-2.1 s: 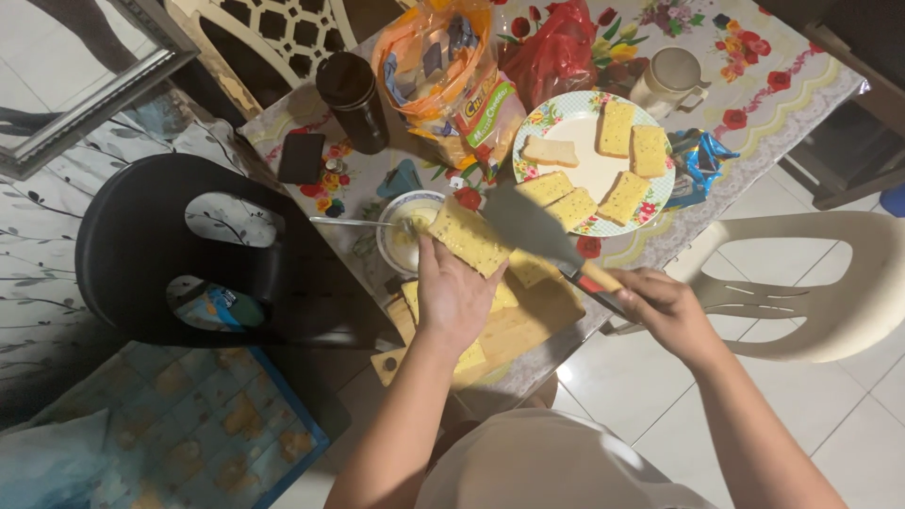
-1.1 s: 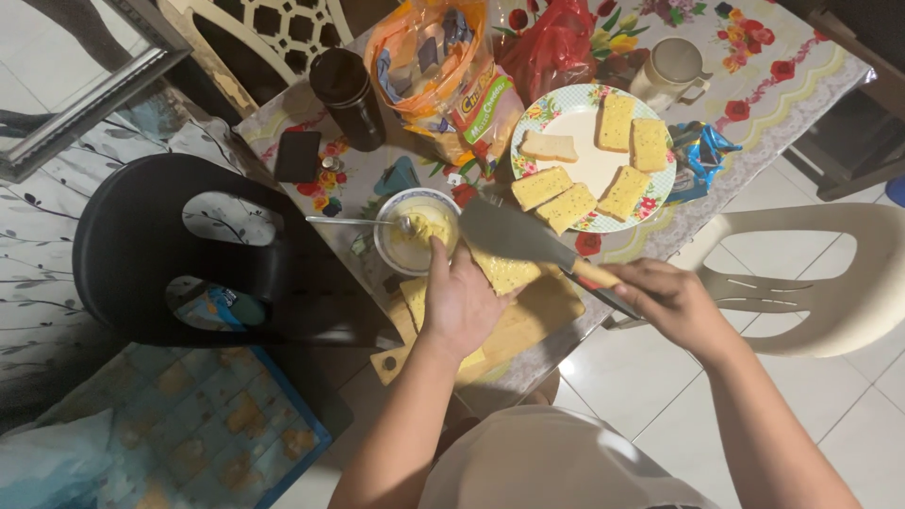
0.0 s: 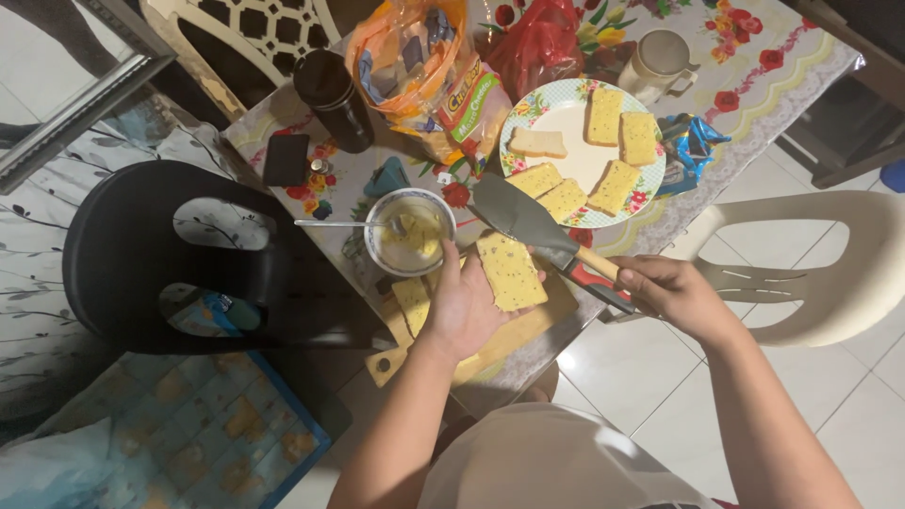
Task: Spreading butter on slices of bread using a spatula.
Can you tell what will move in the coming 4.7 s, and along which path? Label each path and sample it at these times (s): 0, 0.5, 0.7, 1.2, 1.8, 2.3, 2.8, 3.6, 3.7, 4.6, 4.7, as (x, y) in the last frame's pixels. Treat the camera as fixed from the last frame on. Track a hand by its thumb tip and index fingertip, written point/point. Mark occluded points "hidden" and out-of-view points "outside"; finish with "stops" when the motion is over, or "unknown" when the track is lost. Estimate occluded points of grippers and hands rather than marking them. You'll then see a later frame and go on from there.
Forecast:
gray spatula with wooden handle: (552, 236) (587, 211) (598, 208) (592, 212) (606, 206) (647, 186) (638, 201) (612, 207) (596, 210) (450, 244) (447, 244)
buttered half slice of bread: (512, 273) (496, 284) (484, 313) (505, 328) (487, 326) stops
half slice of bread with a curved edge: (537, 143) (537, 143) (537, 143) (537, 143) (537, 143) (537, 143) (527, 140) (500, 117) (482, 119) (354, 259) (354, 261)
left hand: (444, 239)/(511, 234) (443, 247)/(496, 254) (459, 272)/(490, 286) (513, 288)/(509, 301) (506, 260)/(501, 264) (506, 198)/(505, 184) (509, 164)/(503, 133) (491, 152)/(479, 119) (483, 156)/(469, 124) (364, 259)/(362, 251) (363, 259)/(363, 253)
right hand: (623, 274)/(608, 271) (649, 258)/(638, 250) (655, 255)/(644, 244) (648, 255)/(638, 244) (662, 252)/(650, 242) (684, 246)/(676, 235) (679, 255)/(673, 242) (656, 259)/(649, 248) (639, 257)/(631, 242) (500, 249)/(514, 243) (495, 244)/(504, 240)

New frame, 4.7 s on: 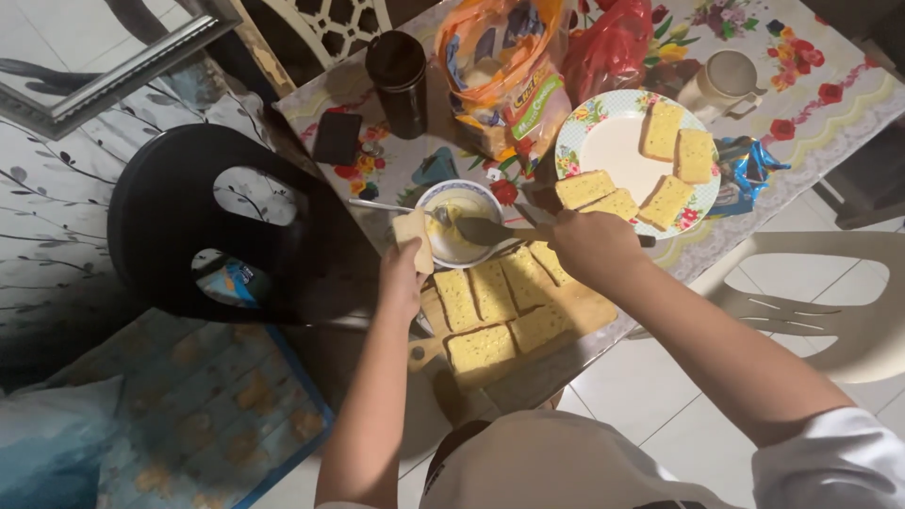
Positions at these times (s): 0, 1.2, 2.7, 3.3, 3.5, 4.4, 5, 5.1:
gray spatula with wooden handle: (512, 233) (505, 232) (522, 237) (532, 209) (537, 193) (537, 215) (533, 223) (533, 211)
half slice of bread with a curved edge: (413, 240) (402, 246) (456, 202) (483, 234) (484, 231) (472, 220) (469, 224) (478, 224)
left hand: (416, 240)/(414, 234) (406, 248)/(402, 241) (396, 212)/(456, 190) (411, 215)/(480, 200) (419, 218)/(482, 204) (415, 210)/(467, 188) (414, 218)/(453, 187) (421, 216)/(469, 192)
right hand: (562, 239)/(571, 235) (562, 255)/(549, 234) (595, 263)/(583, 238) (598, 241)/(585, 215) (603, 234)/(593, 207) (598, 249)/(587, 224) (592, 258)/(582, 232) (596, 248)/(585, 220)

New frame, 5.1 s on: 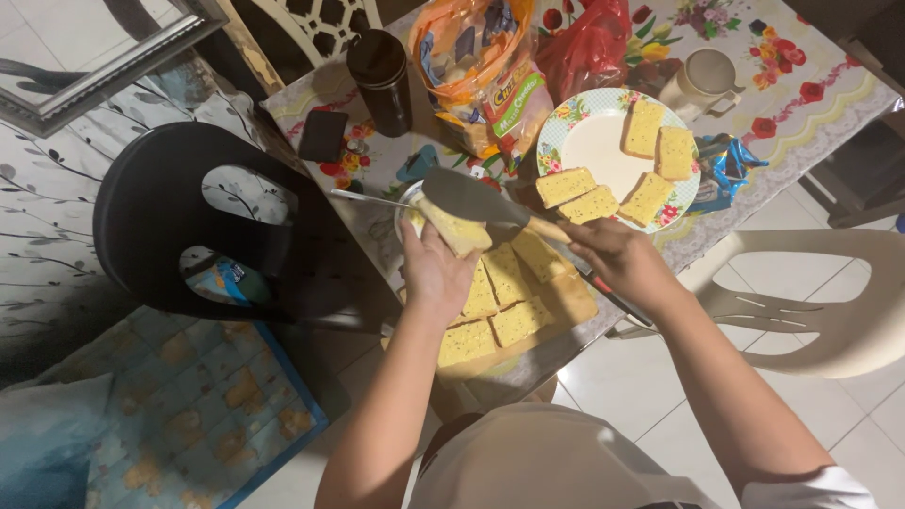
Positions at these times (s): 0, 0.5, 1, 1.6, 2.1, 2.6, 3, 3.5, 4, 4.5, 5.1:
gray spatula with wooden handle: (512, 215) (504, 204) (483, 201) (483, 219) (475, 212) (482, 207) (473, 205) (487, 214) (524, 224) (543, 225) (551, 222)
half slice of bread with a curved edge: (454, 228) (462, 234) (437, 240) (390, 254) (391, 257) (390, 261) (391, 262) (386, 264) (431, 228) (445, 211) (428, 195)
left hand: (401, 220)/(450, 195) (406, 218)/(461, 204) (380, 230)/(436, 212) (340, 253)/(386, 232) (343, 256)/(388, 235) (343, 257)/(387, 238) (345, 258)/(389, 240) (340, 261)/(384, 244) (384, 220)/(422, 207) (409, 194)/(445, 189) (377, 200)/(407, 180)
right hand: (574, 252)/(564, 224) (568, 242)/(556, 215) (546, 233)/(531, 209) (529, 222)/(526, 221) (504, 211)/(473, 215) (525, 198)/(504, 199) (506, 207)/(486, 202) (540, 210)/(531, 202) (586, 251)/(570, 225) (610, 240)/(594, 224) (613, 261)/(602, 234)

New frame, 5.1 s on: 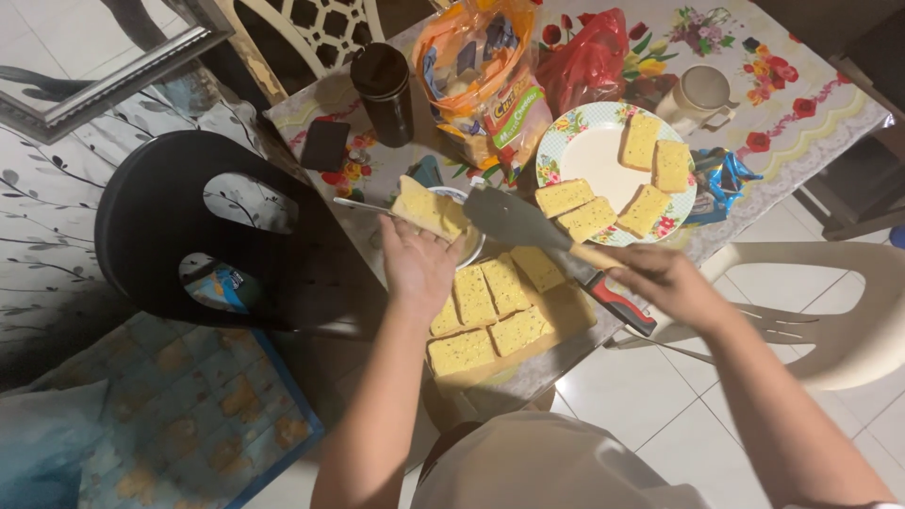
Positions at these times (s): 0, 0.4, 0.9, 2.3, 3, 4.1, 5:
gray spatula with wooden handle: (552, 238) (537, 240) (545, 227) (540, 249) (537, 262) (538, 247) (546, 244)
half slice of bread with a curved edge: (430, 211) (439, 212) (449, 218) (480, 262) (481, 263) (484, 270) (478, 262)
left hand: (379, 216)/(409, 195) (395, 222)/(425, 196) (402, 225)/(428, 201) (413, 242)/(477, 218) (412, 237)/(484, 219) (421, 239)/(491, 225) (426, 238)/(478, 224)
right hand: (614, 277)/(602, 250) (597, 274)/(588, 253) (602, 266)/(594, 243) (599, 286)/(590, 262) (601, 292)/(590, 276) (602, 282)/(596, 260) (606, 282)/(594, 268)

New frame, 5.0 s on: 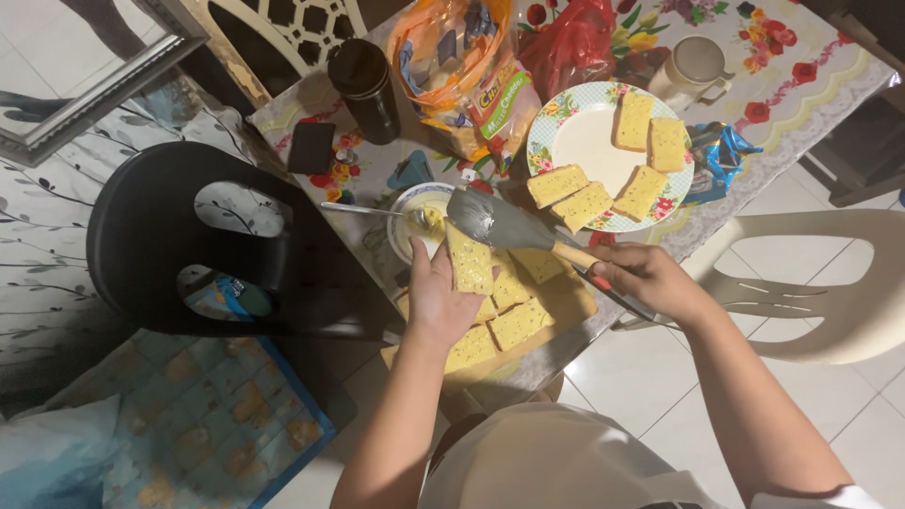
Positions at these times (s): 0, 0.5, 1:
gray spatula with wooden handle: (537, 236) (550, 229) (567, 252)
left hand: (414, 238)/(467, 220) (412, 243)/(464, 230) (422, 233)/(476, 237)
right hand: (600, 271)/(587, 257) (609, 265)/(603, 268) (627, 272)/(612, 265)

